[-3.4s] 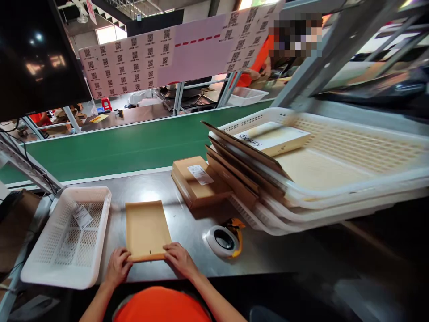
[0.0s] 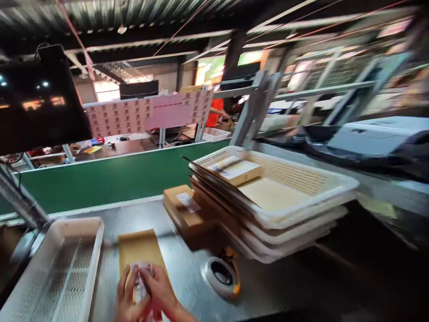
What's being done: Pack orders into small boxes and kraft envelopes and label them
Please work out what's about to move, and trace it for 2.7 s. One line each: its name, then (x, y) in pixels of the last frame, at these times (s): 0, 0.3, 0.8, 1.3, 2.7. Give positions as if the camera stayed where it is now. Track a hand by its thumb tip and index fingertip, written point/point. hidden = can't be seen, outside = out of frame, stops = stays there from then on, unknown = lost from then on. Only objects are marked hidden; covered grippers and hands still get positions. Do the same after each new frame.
white shipping label: (143, 286) outside (153, 319) (146, 315) (144, 314)
right hand: (140, 268)/(137, 278) (138, 300)/(138, 291) (148, 285)/(142, 290) (147, 292)/(139, 283) outside

